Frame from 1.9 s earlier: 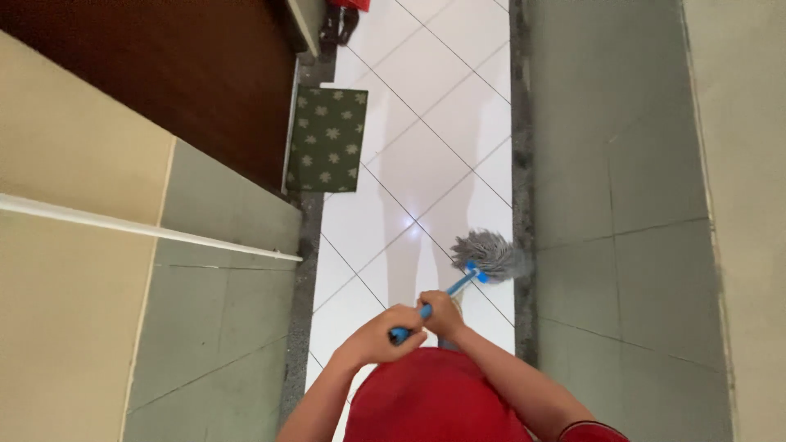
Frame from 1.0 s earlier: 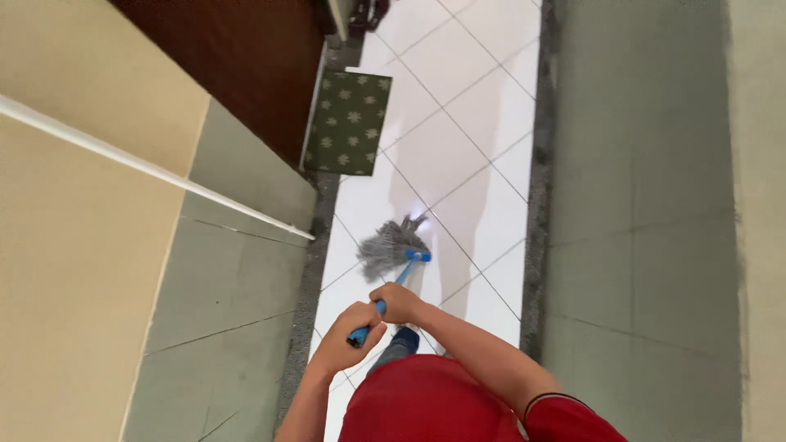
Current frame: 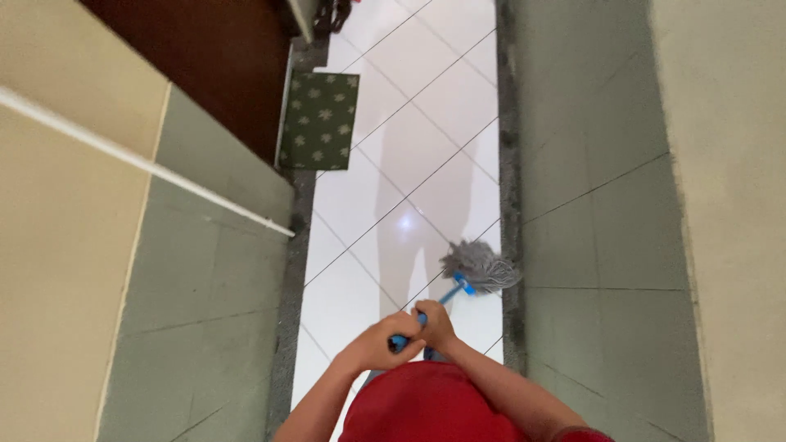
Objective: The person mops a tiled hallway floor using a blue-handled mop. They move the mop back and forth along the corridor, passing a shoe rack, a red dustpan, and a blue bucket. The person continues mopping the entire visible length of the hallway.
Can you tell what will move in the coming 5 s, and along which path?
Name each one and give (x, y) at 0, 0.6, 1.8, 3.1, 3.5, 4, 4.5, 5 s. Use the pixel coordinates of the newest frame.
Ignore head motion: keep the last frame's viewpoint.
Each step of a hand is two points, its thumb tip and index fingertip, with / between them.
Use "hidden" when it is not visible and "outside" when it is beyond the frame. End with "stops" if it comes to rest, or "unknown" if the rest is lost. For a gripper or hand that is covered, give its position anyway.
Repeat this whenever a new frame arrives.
blue-handled mop with gray strings: (464, 284) (278, 300) (516, 341) (413, 387) (521, 420) (433, 433) outside outside
left hand: (422, 342)/(398, 345) (257, 388)/(242, 407) (466, 413)/(448, 417) outside outside outside outside outside
right hand: (415, 313)/(426, 320) (268, 366)/(277, 364) (452, 358)/(460, 367) (379, 437)/(392, 435) (464, 424)/(464, 413) (365, 436)/(366, 431) outside outside

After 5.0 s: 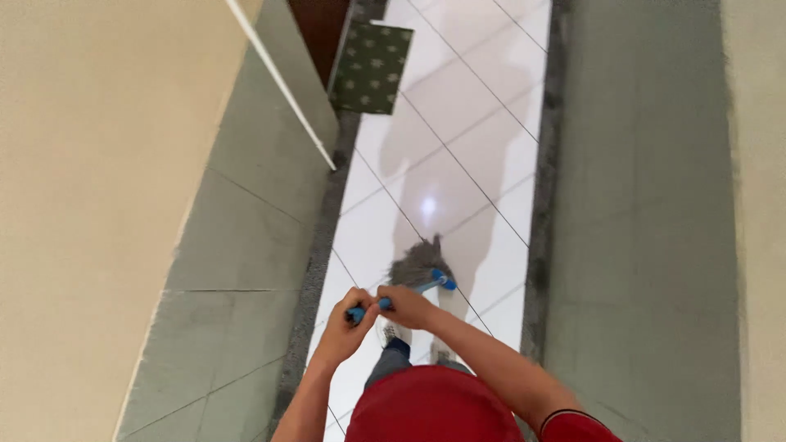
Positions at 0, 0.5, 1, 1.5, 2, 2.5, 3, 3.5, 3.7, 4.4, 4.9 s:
blue-handled mop with gray strings: (440, 279) (547, 330) (426, 320) (271, 342) (420, 362) (528, 414) (360, 399) (288, 418) (334, 422) outside outside
left hand: (376, 307)/(368, 314) (498, 354)/(488, 351) (355, 368)/(347, 374) (259, 397)/(259, 412) (362, 421)/(354, 435) outside outside outside outside outside outside
right hand: (375, 308)/(387, 308) (482, 341)/(484, 337) (366, 347)/(366, 340) (269, 384)/(271, 387) (365, 387)/(373, 394) (461, 419)/(462, 416) (318, 427)/(331, 431) outside outside outside outside

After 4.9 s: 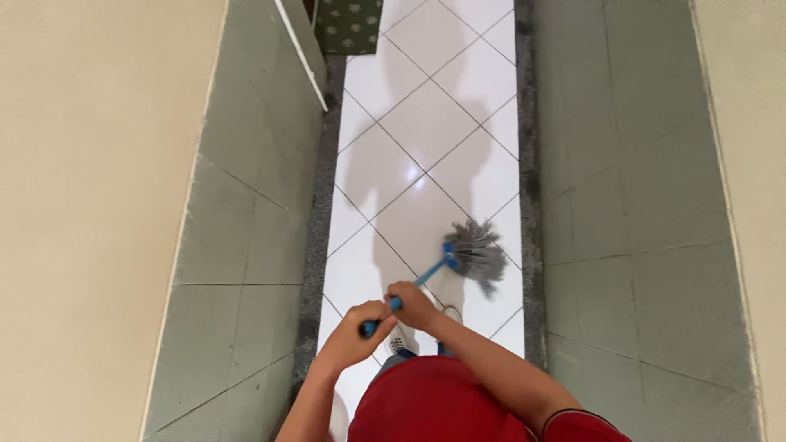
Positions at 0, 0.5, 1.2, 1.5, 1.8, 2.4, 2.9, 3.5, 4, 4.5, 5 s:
blue-handled mop with gray strings: (450, 255) (313, 283) (503, 312) (548, 340) (527, 360) (304, 382) (403, 389) (571, 440) outside outside outside
left hand: (394, 319)/(382, 332) (309, 344)/(303, 364) (463, 386)/(449, 397) (490, 413)/(480, 422) (462, 441)/outside outside outside outside outside outside outside
right hand: (388, 305)/(390, 305) (308, 341)/(311, 341) (445, 358)/(452, 361) (473, 376)/(488, 383) (456, 397)/(458, 398) outside outside outside outside outside outside

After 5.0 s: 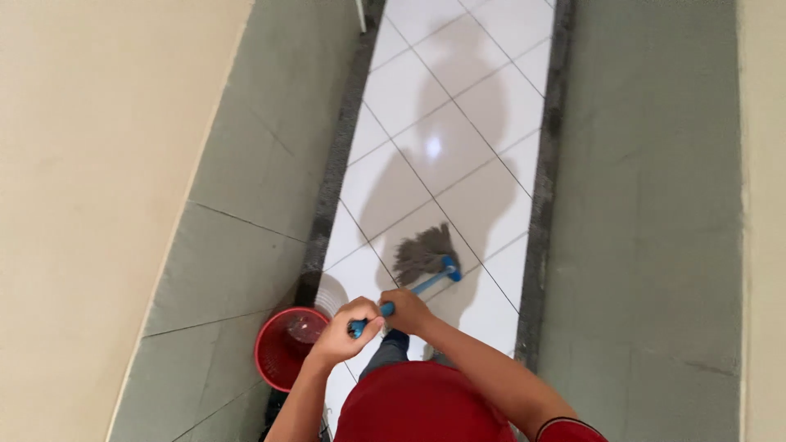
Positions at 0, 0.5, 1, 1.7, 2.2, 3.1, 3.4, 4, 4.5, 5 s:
blue-handled mop with gray strings: (448, 269) (550, 328) (397, 305) (310, 348) (468, 390) (341, 422) outside outside outside outside
left hand: (382, 319)/(374, 329) (492, 370)/(477, 379) (343, 392)/(333, 405) outside outside outside outside outside outside outside
right hand: (384, 311)/(392, 314) (475, 347)/(478, 348) (345, 349)/(358, 358) (285, 412)/(300, 405) (426, 429)/(435, 424) outside outside outside outside outside

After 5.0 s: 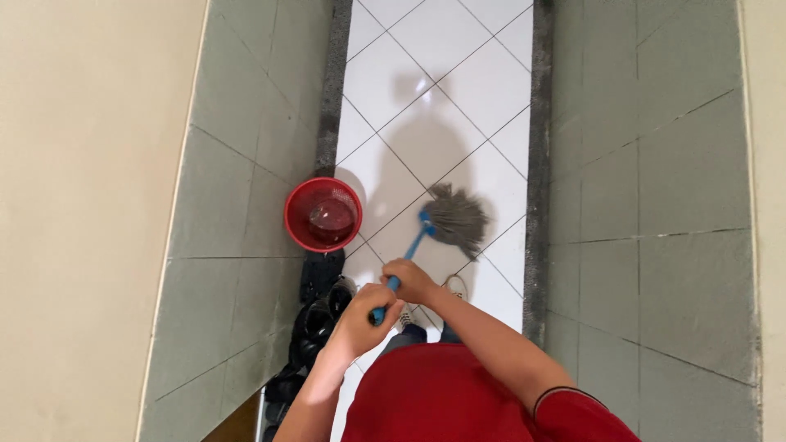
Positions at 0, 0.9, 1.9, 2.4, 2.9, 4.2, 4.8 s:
blue-handled mop with gray strings: (426, 223) (504, 292) (447, 344) (360, 371) (492, 393) outside outside
left hand: (400, 306)/(391, 316) (497, 371)/(480, 378) outside outside outside outside outside
right hand: (383, 287)/(387, 283) (449, 341)/(452, 336) (388, 382)/(400, 388) (329, 417)/(337, 419) (436, 426)/(432, 422) outside outside

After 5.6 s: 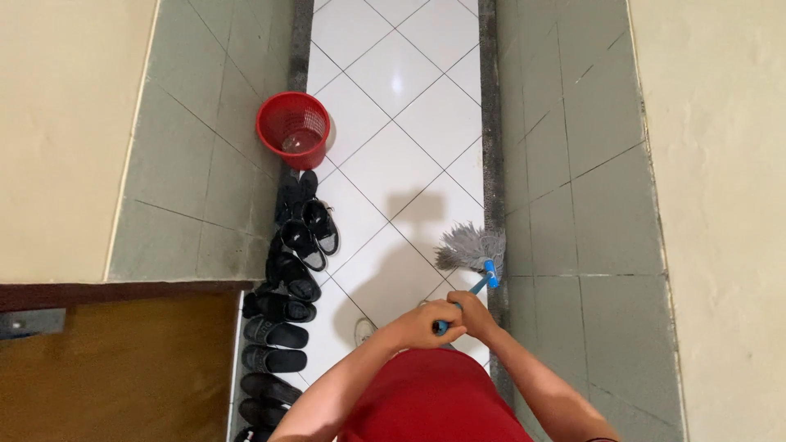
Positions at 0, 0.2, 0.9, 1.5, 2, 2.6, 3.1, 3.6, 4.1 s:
blue-handled mop with gray strings: (489, 273) (442, 272) (336, 290) (491, 338) (480, 361) (307, 361) (362, 392) (477, 423) outside
left hand: (463, 330)/(448, 336) (395, 337)/(380, 345) (286, 363)/(267, 379) (442, 413)/(428, 412) (427, 438)/outside outside outside outside outside
right hand: (445, 315)/(446, 310) (393, 318)/(393, 309) (305, 340)/(311, 338) (436, 372)/(435, 369) (414, 384)/(421, 383) (272, 409)/(264, 404) (328, 430)/(325, 426) outside outside

